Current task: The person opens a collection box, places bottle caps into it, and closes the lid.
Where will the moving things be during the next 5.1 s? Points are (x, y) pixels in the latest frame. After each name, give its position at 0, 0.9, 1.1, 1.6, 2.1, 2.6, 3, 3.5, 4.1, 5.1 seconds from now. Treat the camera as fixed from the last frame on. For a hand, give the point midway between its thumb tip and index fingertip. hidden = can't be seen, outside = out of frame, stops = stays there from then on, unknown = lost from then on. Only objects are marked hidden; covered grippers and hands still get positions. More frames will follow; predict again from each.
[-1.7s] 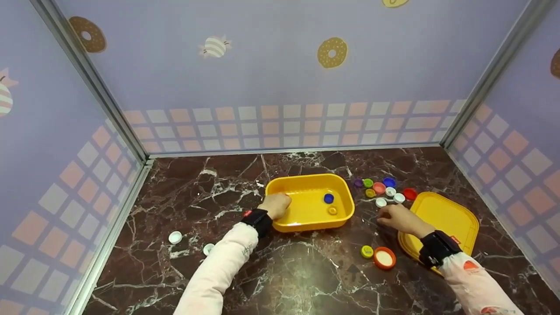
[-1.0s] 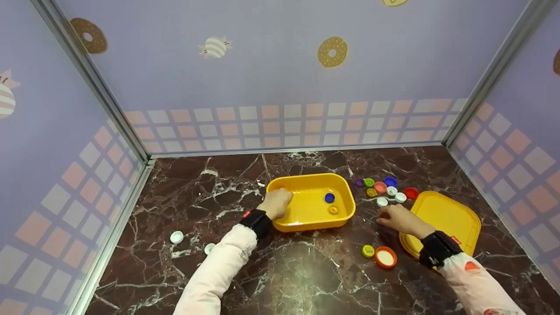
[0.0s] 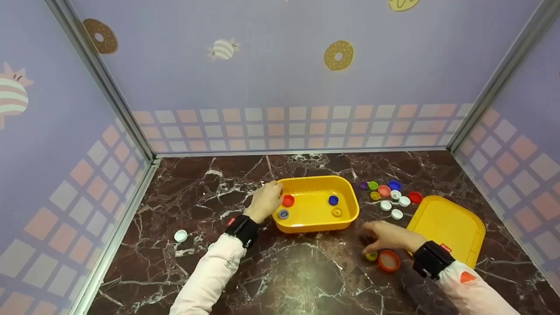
small yellow bottle cap: (371, 255) (370, 252) (368, 250) (368, 220) (349, 192) (331, 189) (325, 195) (320, 201) hidden (322, 205)
left hand: (278, 192) (270, 192) (268, 192) (266, 193) (265, 193) (262, 197) (261, 199) (260, 200) (259, 200) (254, 199)
right hand: (361, 240) (363, 247) (362, 245) (363, 219) (341, 192) (324, 189) (320, 194) (316, 198) (316, 197) (333, 182)

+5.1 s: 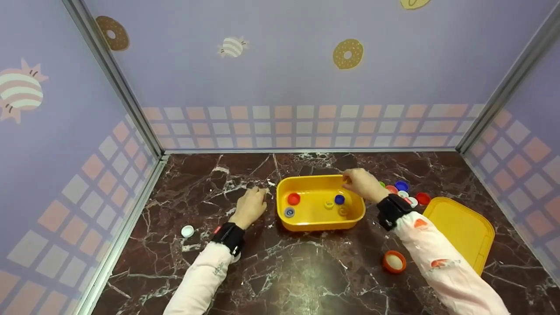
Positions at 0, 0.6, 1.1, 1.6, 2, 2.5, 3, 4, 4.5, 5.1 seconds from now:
white bottle cap: (187, 231) (187, 231) hidden hidden hidden hidden hidden (295, 199) (298, 205) (301, 213)
left hand: (260, 197) (231, 201) (204, 211) (193, 219) (192, 216) (197, 214) (224, 200) (290, 192) (299, 200) (298, 202)
right hand: (339, 181) (376, 188) (378, 199) (376, 203) (377, 204) (377, 205) (378, 206) (381, 208) stops

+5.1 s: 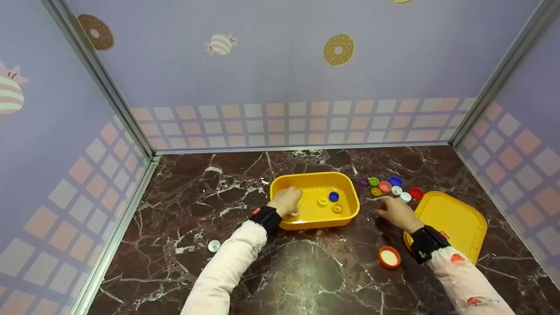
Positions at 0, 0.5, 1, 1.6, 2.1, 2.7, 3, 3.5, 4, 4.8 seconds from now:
large orange cap with white liner: (388, 257) (388, 257) (388, 257) (389, 258) (386, 257) (379, 250) (380, 238) (373, 215) (349, 198) (329, 204)
left hand: (292, 201) (291, 200) (286, 195) (281, 189) (281, 189) (278, 188) (275, 187) (271, 187) (269, 188) (266, 188)
right hand: (374, 207) (373, 209) (371, 224) (375, 246) (375, 252) (374, 242) (375, 234) (366, 213) (342, 196) (321, 200)

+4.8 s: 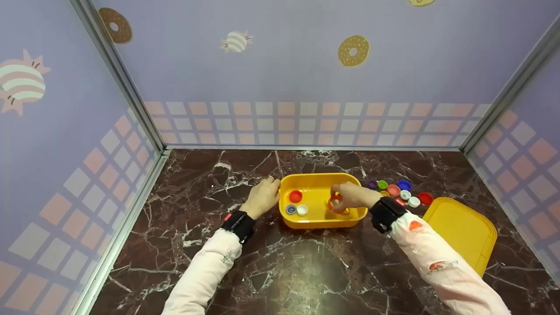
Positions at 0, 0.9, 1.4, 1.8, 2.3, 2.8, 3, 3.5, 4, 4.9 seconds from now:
white bottle cap with dark mark: (221, 240) (221, 240) (221, 240) (221, 240) (221, 240) (221, 240) (221, 240) (224, 240) (228, 228) hidden
left hand: (275, 186) (273, 187) (269, 188) (259, 194) (239, 210) (223, 231) (222, 237) (222, 238) (227, 223) (280, 179)
right hand: (330, 201) (327, 201) (331, 198) (334, 197) (339, 198) (357, 199) (362, 201) (365, 205) (370, 209) (375, 214)

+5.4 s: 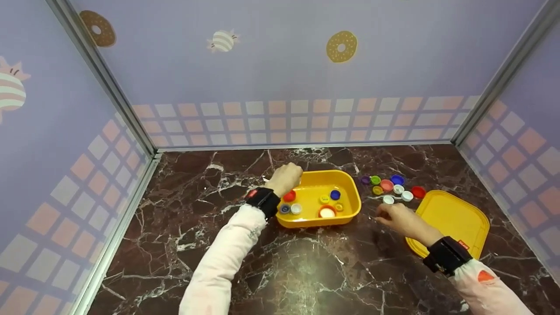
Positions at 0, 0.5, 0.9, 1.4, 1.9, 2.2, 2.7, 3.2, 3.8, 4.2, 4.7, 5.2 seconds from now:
white bottle cap: (388, 199) (388, 199) (388, 199) (388, 199) (388, 199) (388, 199) (388, 199) (388, 199) (388, 199) (387, 200) (387, 201) (358, 181)
left hand: (294, 176) (304, 176) (302, 182) (301, 187) (297, 182) (289, 181) (276, 186) (269, 193) (269, 215) (274, 223) (275, 226) (276, 227)
right hand: (372, 215) (373, 219) (371, 222) (369, 224) (368, 223) (366, 223) (364, 224) (372, 213) (381, 197) (379, 199) (380, 198) (350, 178)

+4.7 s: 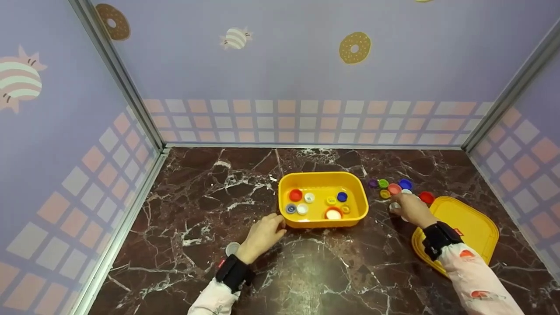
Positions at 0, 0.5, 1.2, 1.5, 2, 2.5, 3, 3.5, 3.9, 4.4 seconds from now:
white bottle cap: (395, 206) (366, 183) (327, 193) (324, 199) (323, 206) stops
left hand: (281, 225) (282, 227) (280, 229) (279, 229) (279, 229) (274, 226) (259, 222) (244, 235) (239, 245) (237, 243)
right hand: (387, 202) (359, 181) (321, 193) (318, 197) (319, 198) (324, 190) (339, 189) (362, 187) (378, 192) (384, 205)

